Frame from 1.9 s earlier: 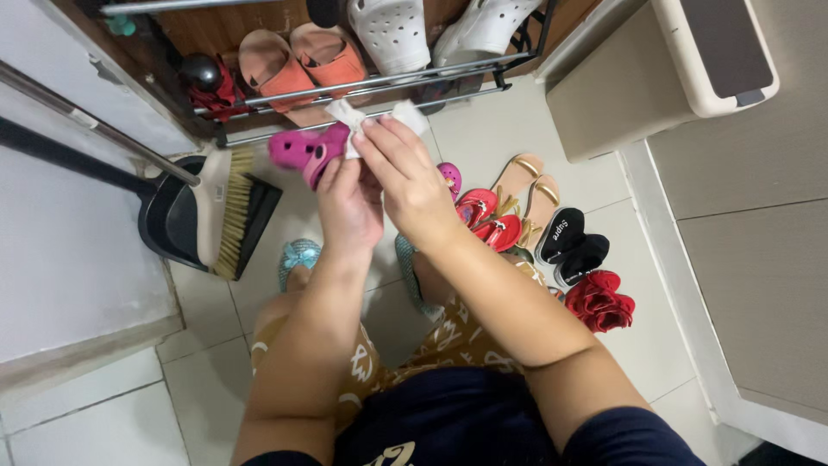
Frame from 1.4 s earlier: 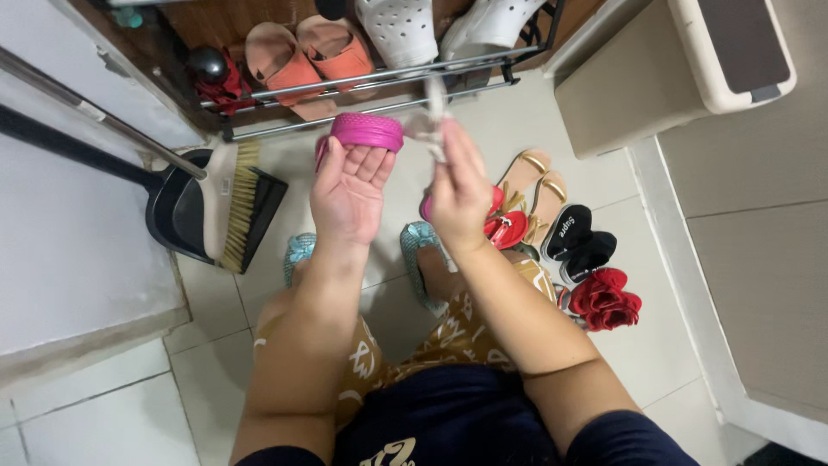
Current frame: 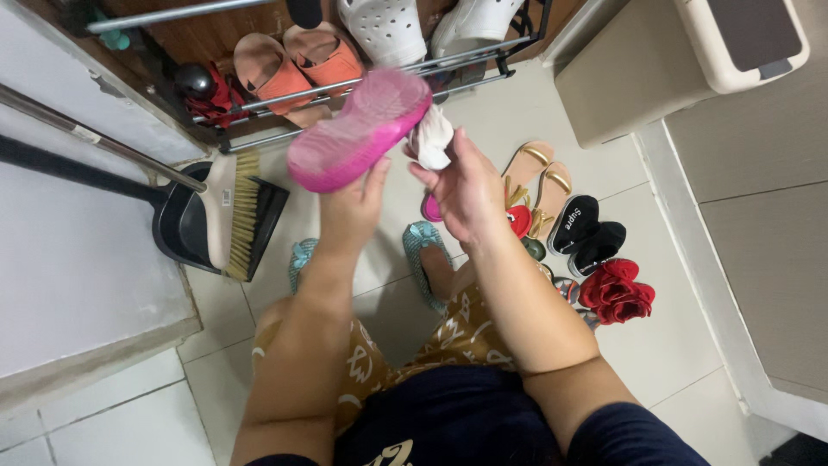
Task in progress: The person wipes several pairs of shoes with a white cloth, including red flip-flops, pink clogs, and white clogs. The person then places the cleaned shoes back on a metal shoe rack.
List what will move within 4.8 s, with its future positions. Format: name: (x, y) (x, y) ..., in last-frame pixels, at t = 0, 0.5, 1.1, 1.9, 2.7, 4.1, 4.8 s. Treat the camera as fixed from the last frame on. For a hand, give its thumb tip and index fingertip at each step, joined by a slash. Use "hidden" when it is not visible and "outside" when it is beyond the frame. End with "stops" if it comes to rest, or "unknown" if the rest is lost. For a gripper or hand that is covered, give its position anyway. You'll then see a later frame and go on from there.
pink clog: (360, 129) (368, 160) (380, 138) (359, 130) (372, 200) (397, 170) (397, 170)
white cloth: (431, 137) (404, 112) (354, 138) (410, 111) (502, 102) (521, 112) (515, 111)
white clog: (384, 26) (384, 26) (384, 26) (384, 26) hidden (362, 37) (359, 43)
left hand: (390, 167)/(385, 149) (388, 179)/(390, 165) (382, 171)/(392, 168) (328, 146)/(343, 144) (360, 183)/(362, 188) (393, 62)/(402, 66) (374, 78)/(391, 61)
right hand: (459, 133)/(432, 121) (428, 152)/(412, 128) (400, 171)/(384, 149) (423, 169)/(407, 140) (510, 120)/(509, 108) (532, 130)/(529, 118) (529, 131)/(527, 119)

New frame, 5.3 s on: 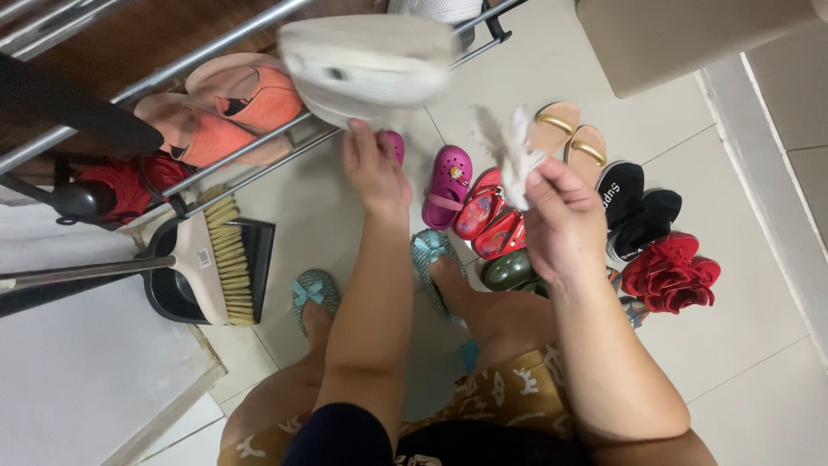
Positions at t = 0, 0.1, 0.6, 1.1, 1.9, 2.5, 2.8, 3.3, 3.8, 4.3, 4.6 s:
white cloth: (512, 153) (536, 145) (361, 209) (378, 151) (389, 148) (345, 198) (368, 283) (353, 283) (369, 270) (399, 252) (473, 193)
white clog: (366, 67) (394, 74) (410, 187) (282, 277) (272, 287) (284, 245) (235, 231) (280, 214) (279, 219) (275, 219) (311, 221)
left hand: (353, 124)/(364, 119) (366, 135)/(376, 136) (377, 236)/(359, 193) (353, 289)/(343, 271) (306, 282)/(283, 240) (269, 263)/(273, 231) (236, 273)/(243, 230) (266, 255)/(285, 223) (264, 249)/(280, 217) (279, 259)/(271, 221) (300, 262)/(282, 209)
right hand: (535, 177)/(529, 159) (550, 172)/(548, 150) (429, 266)/(390, 235) (379, 234)/(352, 213) (404, 206)/(380, 190) (358, 255)/(341, 232) (386, 281)/(367, 264) (349, 319)/(324, 313) (389, 284)/(369, 275) (414, 261)/(407, 255) (474, 202)/(473, 190)

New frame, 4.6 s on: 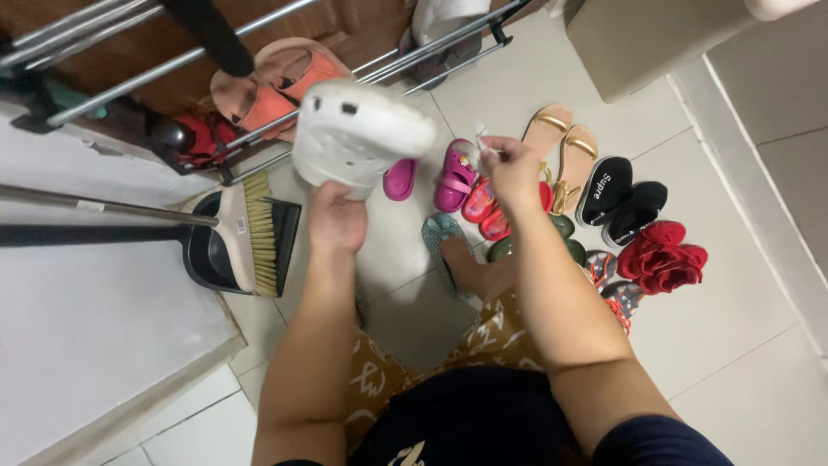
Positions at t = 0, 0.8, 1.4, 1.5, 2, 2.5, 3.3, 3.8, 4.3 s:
white cloth: (483, 145) (490, 84) (469, 75) (460, 61) (487, 77) (480, 168) (424, 200) (456, 82) hidden
white clog: (360, 136) (425, 66) (369, 57) (363, 61) (356, 98) (346, 196) (346, 220) (334, 163) (334, 163)
white clog: (448, 22) (448, 22) (448, 22) (464, 1) (523, 13) (505, 103) (409, 184) stops
left hand: (344, 185)/(332, 144) (403, 110)/(403, 84) (367, 82)/(374, 63) (359, 80)/(370, 59) (356, 113)/(362, 87) (353, 221)/(353, 195) (375, 235)/(377, 247) (419, 88)/(417, 72) (442, 83)/(435, 71)
right hand: (483, 151)/(482, 143) (492, 89)/(495, 70) (499, 62)/(489, 45) (493, 35)/(478, 34) (508, 72)/(500, 65) (504, 152)/(492, 149) (428, 176)/(434, 183) (464, 62)/(467, 40) (463, 70)/(470, 64)

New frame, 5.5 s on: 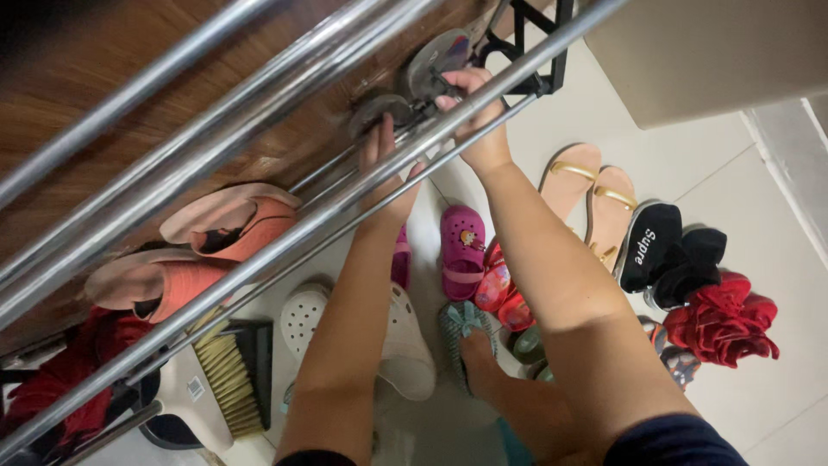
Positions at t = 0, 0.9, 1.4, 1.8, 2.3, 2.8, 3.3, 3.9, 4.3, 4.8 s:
white cloth: hidden hidden hidden hidden (427, 127) (428, 120) (510, 131) (484, 171) (470, 166) (462, 170)
dark gray flip-flop: (439, 67) (438, 67) (449, 75) (453, 78) (433, 68) (431, 68) (436, 75) (436, 75) (436, 75) (442, 83)
left hand: (419, 165)/(390, 119) (400, 147)/(386, 111) (409, 149)/(385, 108) (392, 140)/(377, 118) (398, 141)/(389, 108) (409, 143)/(384, 103) (410, 146)/(383, 106) (403, 156)/(396, 114) stops
right hand: (441, 102)/(450, 78) (435, 107)/(445, 69) (454, 109)/(459, 87) (453, 107)/(457, 94) (439, 100)/(444, 84) (448, 100)/(450, 72) (548, 82)/(534, 87) (490, 136)/(503, 110) (480, 119)/(483, 94) (459, 128)/(465, 96)

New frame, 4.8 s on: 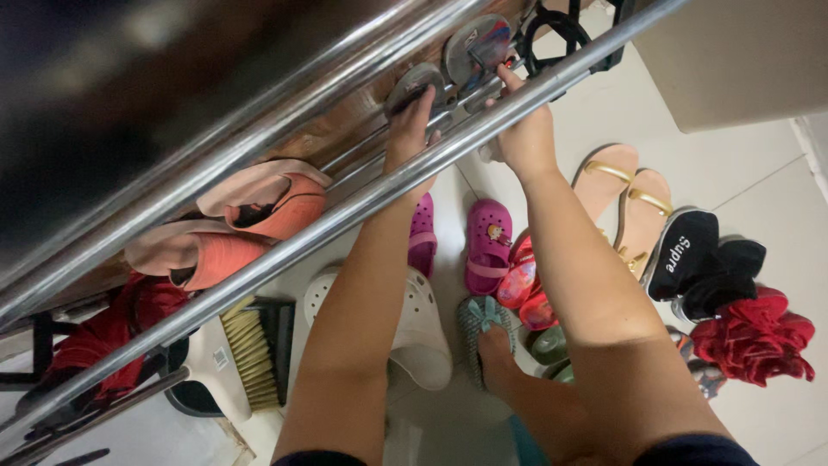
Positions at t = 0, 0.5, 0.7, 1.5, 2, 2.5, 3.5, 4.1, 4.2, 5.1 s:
white cloth: (490, 149) (478, 142) (475, 152) (476, 131) (504, 136) (515, 149) (535, 416) outside outside outside
dark gray flip-flop: (417, 93) (410, 80) (408, 78) (417, 72) (421, 65) (430, 80) stops
dark gray flip-flop: (477, 53) (478, 39) (475, 41) (490, 36) (492, 45) stops
orange slide sandal: (201, 254) (201, 254) (201, 254) (201, 254) (201, 254) (201, 254) (201, 254) (259, 220) (225, 220) (212, 240)
orange slide sandal: (270, 201) (270, 201) (270, 201) (270, 201) (270, 201) (270, 201) (270, 201) (270, 201) (270, 201) (285, 191)
left hand: (435, 132)/(431, 87) (430, 126)/(423, 83) (427, 115)/(418, 76) (442, 130)/(436, 86) (442, 131)/(439, 90) (409, 188)/(404, 159) (324, 385)/(306, 357) (236, 196)/(209, 183) (249, 184)/(230, 174) (243, 179)/(226, 174)
right hand: (491, 103)/(500, 69) (473, 117)/(475, 103) (461, 116)/(462, 112) (477, 63)/(494, 45) (517, 87)/(531, 59) (542, 114)/(559, 64) (522, 215)/(522, 192) (454, 323)/(451, 297) (457, 319)/(454, 294) (452, 326)/(446, 297)

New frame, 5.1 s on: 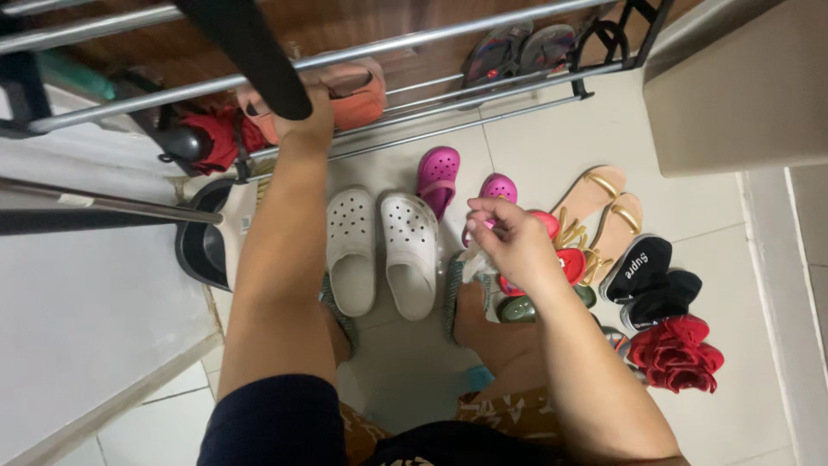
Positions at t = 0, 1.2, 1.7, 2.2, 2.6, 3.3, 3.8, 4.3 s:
white cloth: (476, 260) (492, 260) (534, 251) (461, 298) (531, 190) (536, 173) (536, 173) hidden
white clog: (351, 250) (351, 250) (351, 250) (351, 250) (351, 250) (351, 250) (348, 246) (353, 202)
white clog: (410, 254) (410, 254) (410, 254) (410, 254) (410, 254) (410, 254) (412, 250) (486, 185)
orange slide sandal: (352, 95) (340, 97) (346, 120) (340, 89) stops
left hand: (321, 71)/(304, 64) (327, 105)/(336, 90) (330, 134)/(342, 103) (427, 293)/(402, 239) (366, 269)/(366, 251) (353, 268)/(333, 242) (348, 246)/(360, 259) (334, 226)/(349, 209)
right hand: (473, 225)/(472, 204) (481, 237)/(482, 214) (533, 207)/(537, 187) (451, 238)/(443, 223) (548, 161)/(548, 155) (418, 224)/(422, 234) (422, 255)/(418, 254) (511, 183)/(487, 165)

